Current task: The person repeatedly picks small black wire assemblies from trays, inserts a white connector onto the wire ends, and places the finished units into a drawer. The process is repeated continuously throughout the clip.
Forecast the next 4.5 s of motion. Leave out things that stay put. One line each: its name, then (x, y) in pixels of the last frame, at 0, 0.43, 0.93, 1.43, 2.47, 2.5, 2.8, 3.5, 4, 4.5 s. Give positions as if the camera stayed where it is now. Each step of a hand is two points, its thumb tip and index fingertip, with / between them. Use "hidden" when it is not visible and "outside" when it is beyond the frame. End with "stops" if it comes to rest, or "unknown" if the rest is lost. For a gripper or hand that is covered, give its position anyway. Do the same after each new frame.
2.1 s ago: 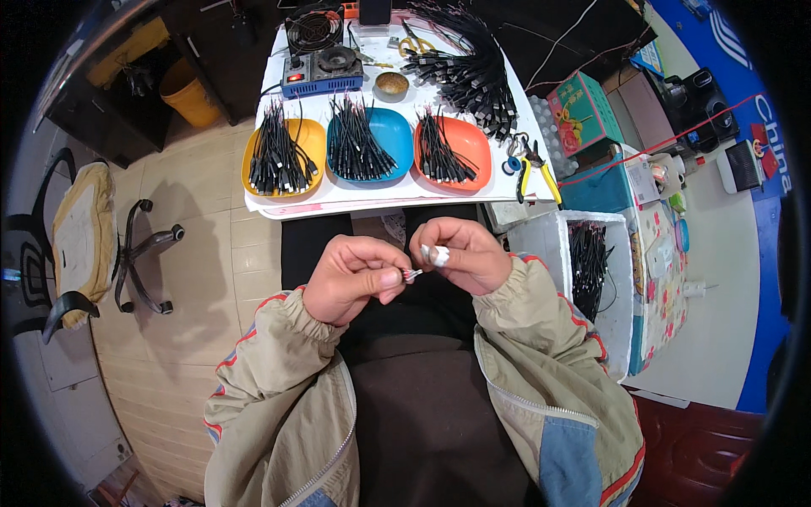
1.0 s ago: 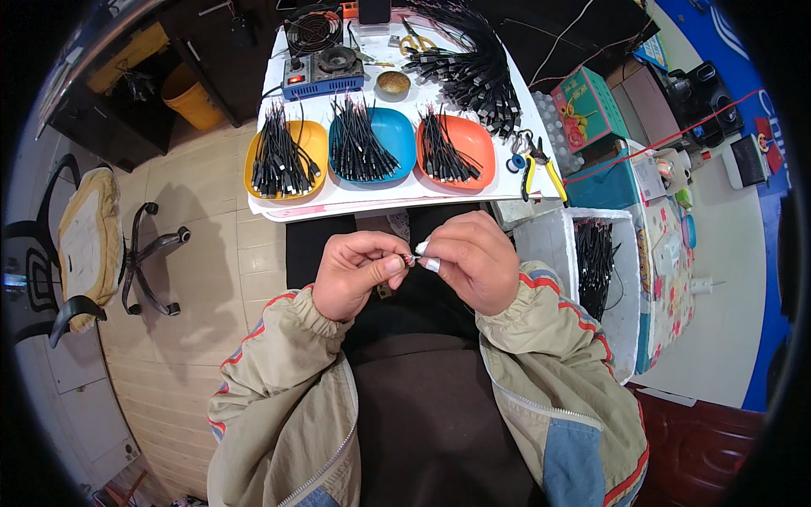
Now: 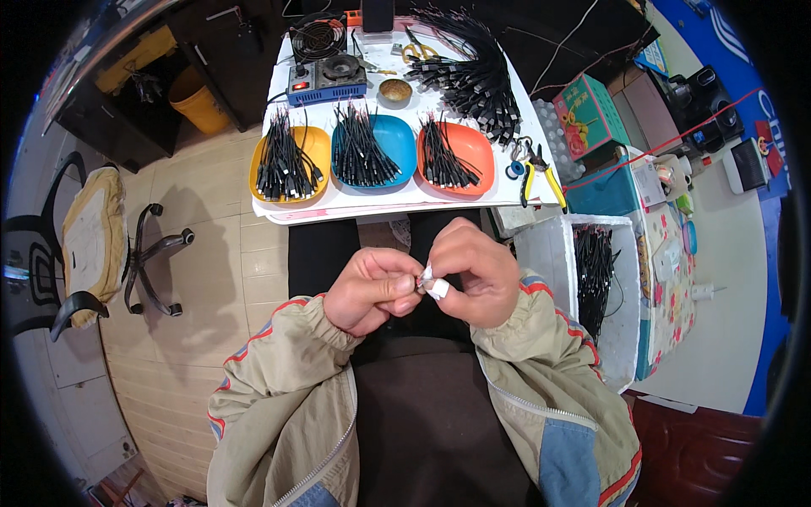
black cable bundle: (419, 284) (411, 246) (332, 188) (324, 213) (313, 214) (312, 215) (307, 220) (308, 213) (394, 204) (695, 247)
left hand: (408, 282)/(423, 278) (396, 254)/(402, 239) (377, 97)/(379, 95) (380, 100)/(378, 100) (325, 72)/(324, 67) (323, 72)/(323, 68) (322, 72)/(322, 72) (331, 65)/(329, 61) (405, 136)/(403, 126) (421, 200)/(426, 189)
right hand: (431, 284)/(434, 276) (435, 243)/(428, 242) (392, 274)/(389, 272) (389, 280)/(384, 280) (386, 280)/(382, 280) (386, 280)/(381, 280) (385, 282)/(380, 283) (384, 281)/(380, 281) (394, 238)/(390, 187) (677, 285)/(667, 282)

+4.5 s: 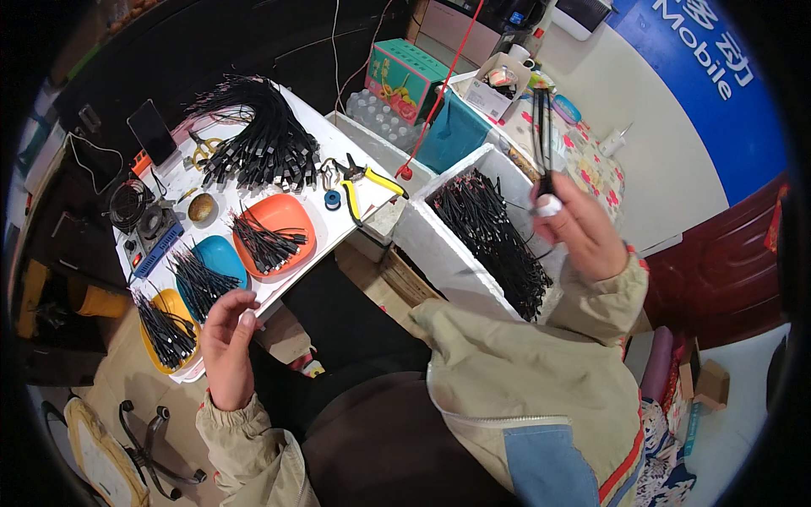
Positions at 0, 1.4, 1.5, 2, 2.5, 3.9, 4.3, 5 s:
black cable bundle: hidden (155, 302) (141, 310) (193, 328) (222, 333) (251, 338) (238, 330) (230, 315)
short black cable: hidden hidden (202, 275) (232, 347) (238, 334) hidden hidden hidden
left hand: (249, 313)/(249, 297) (142, 287)/(142, 289) (127, 294)/(127, 291) (188, 325)/(193, 313) (221, 338)/(225, 325) (252, 351)/(260, 339) (237, 338)/(246, 329) (231, 325)/(241, 314)
right hand: (547, 203)/(535, 205) (200, 271)/(209, 266) (198, 269)/(203, 265) (227, 338)/(231, 333) (249, 344)/(247, 331) (245, 322)/(245, 320) (257, 257)/(251, 251) (294, 224)/(301, 218)

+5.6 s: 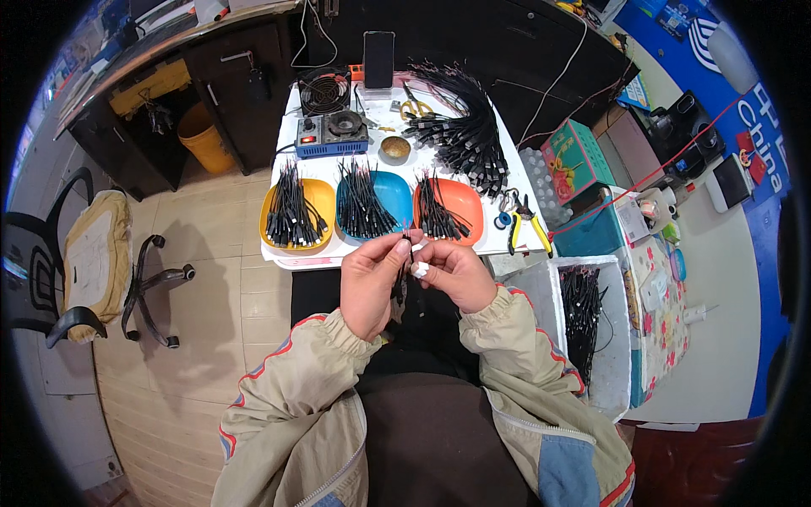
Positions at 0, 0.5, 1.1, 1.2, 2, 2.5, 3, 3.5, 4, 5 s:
black cable bundle: (403, 266) (413, 250) (418, 260) (422, 262) (410, 259) (406, 262) (386, 265) (391, 252) (408, 258) (416, 274)
long black USB cable: hidden hidden hidden hidden hidden (429, 246) (389, 312) (412, 248) hidden hidden
left hand: (400, 243)/(411, 233) (409, 253)/(421, 248) (414, 262)/(426, 262) (416, 267)/(427, 269) (406, 263)/(415, 266) (402, 235)/(416, 238) (384, 251)/(396, 255) (391, 256)/(403, 262) (402, 265)/(409, 259) (411, 277)/(422, 277)
right hand: (415, 269)/(414, 268) (424, 249)/(423, 239) (431, 249)/(423, 244) (427, 253)/(415, 242) (483, 134)/(491, 142) (446, 281)/(453, 272) (424, 332)/(424, 320) (426, 241)/(430, 230) (417, 257)/(424, 254) (432, 259)/(425, 252)

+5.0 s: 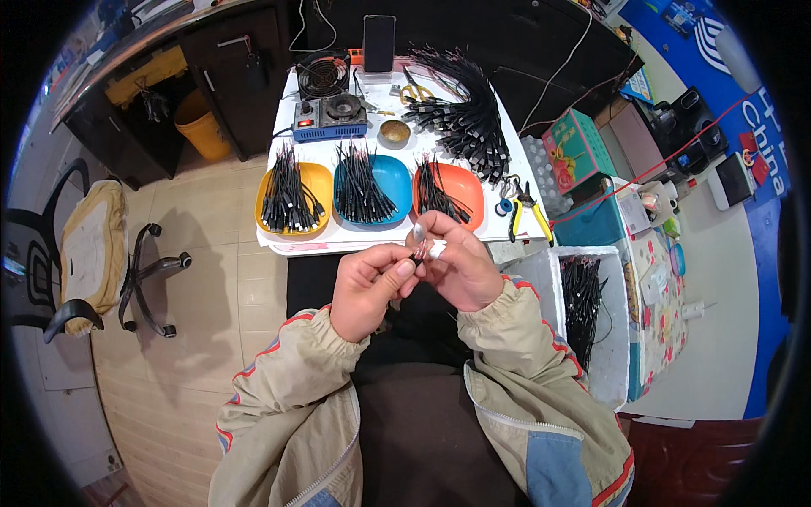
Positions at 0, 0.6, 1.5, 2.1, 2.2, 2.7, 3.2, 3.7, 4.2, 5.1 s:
black cable bundle: (416, 260) (416, 261) (414, 268) (422, 283) (424, 283) (422, 279) (424, 282) (426, 282) (423, 286) (401, 291)
left hand: (410, 263)/(421, 263) (410, 266)/(423, 267) (409, 274)/(417, 283) (414, 286)/(421, 297) (417, 287)/(420, 289) (411, 289)/(412, 279) (411, 295)/(415, 282) (407, 297)/(415, 281) (413, 294)/(416, 286) (390, 291)/(398, 286)
right hand: (432, 245)/(425, 237) (424, 249)/(411, 241) (466, 214)/(462, 226) (440, 284)/(437, 269) (441, 284)/(439, 273) (443, 285)/(442, 267) (433, 283)/(428, 285) (435, 285)/(437, 281) (432, 295)/(437, 278) (452, 287)/(449, 266)

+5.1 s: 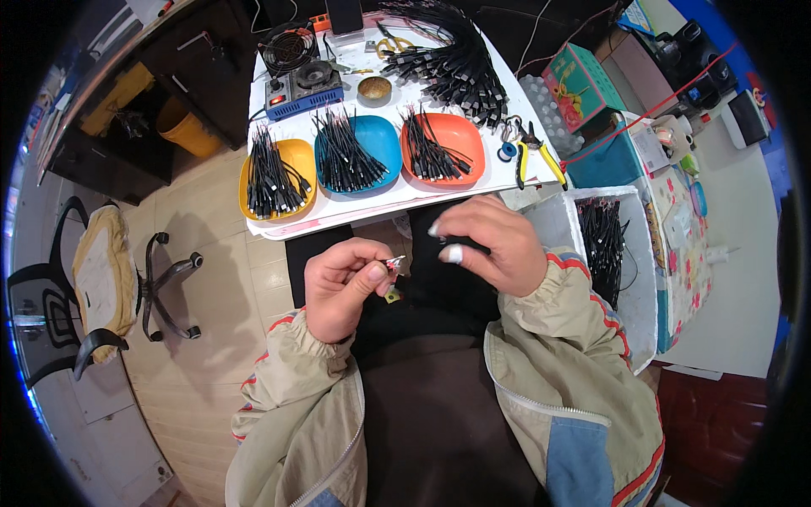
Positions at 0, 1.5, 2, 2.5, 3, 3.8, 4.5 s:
black cable bundle: (393, 265) (404, 263) (413, 269) (411, 263) (411, 248) (318, 204) (321, 215)
left hand: (380, 267)/(389, 260) (392, 261)/(406, 258) (400, 273)/(407, 261) (402, 266)/(410, 259) (393, 263)/(401, 240) (369, 92)/(370, 89) (373, 87)/(375, 86)
right hand: (452, 252)/(444, 230) (422, 268)/(422, 245) (425, 266)/(425, 265) (424, 273)/(426, 256) (426, 249)/(429, 237) (428, 252)/(430, 246) (427, 253)/(430, 247)

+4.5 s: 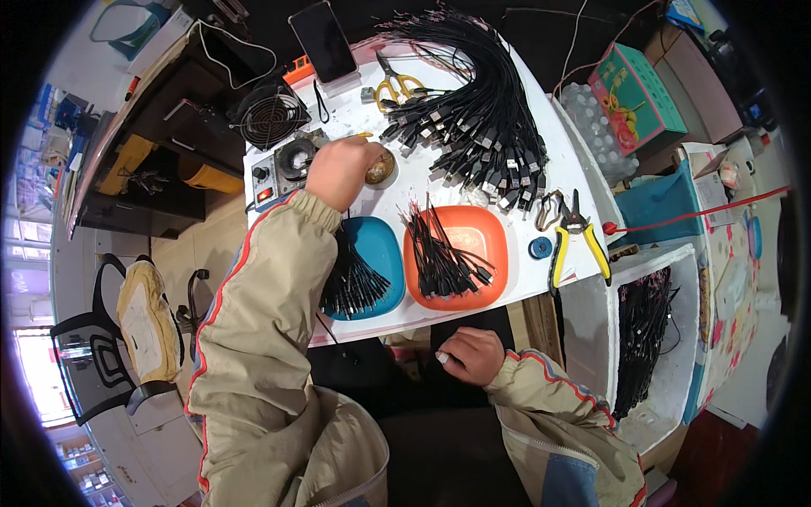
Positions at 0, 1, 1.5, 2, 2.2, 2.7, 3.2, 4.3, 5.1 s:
black cable bundle: (327, 330) (337, 337) (326, 329) (325, 335) (324, 334) (302, 337) (291, 359) (376, 427) (421, 429)
left hand: (373, 162)/(375, 158) (375, 162)/(377, 160) (291, 155)/(290, 148) (289, 158)/(288, 154) (288, 157)/(289, 154) (270, 164)/(269, 153) (290, 362)/(296, 341) (363, 433)/(370, 415) (420, 436)/(430, 407)
right hand: (442, 356)/(445, 351) (440, 353)/(444, 351) (441, 353)/(444, 348) (443, 353)/(445, 348) (441, 354)/(443, 347) (444, 348)/(446, 345) (424, 362)/(422, 354) (427, 424)/(397, 451) (410, 431)/(412, 387)

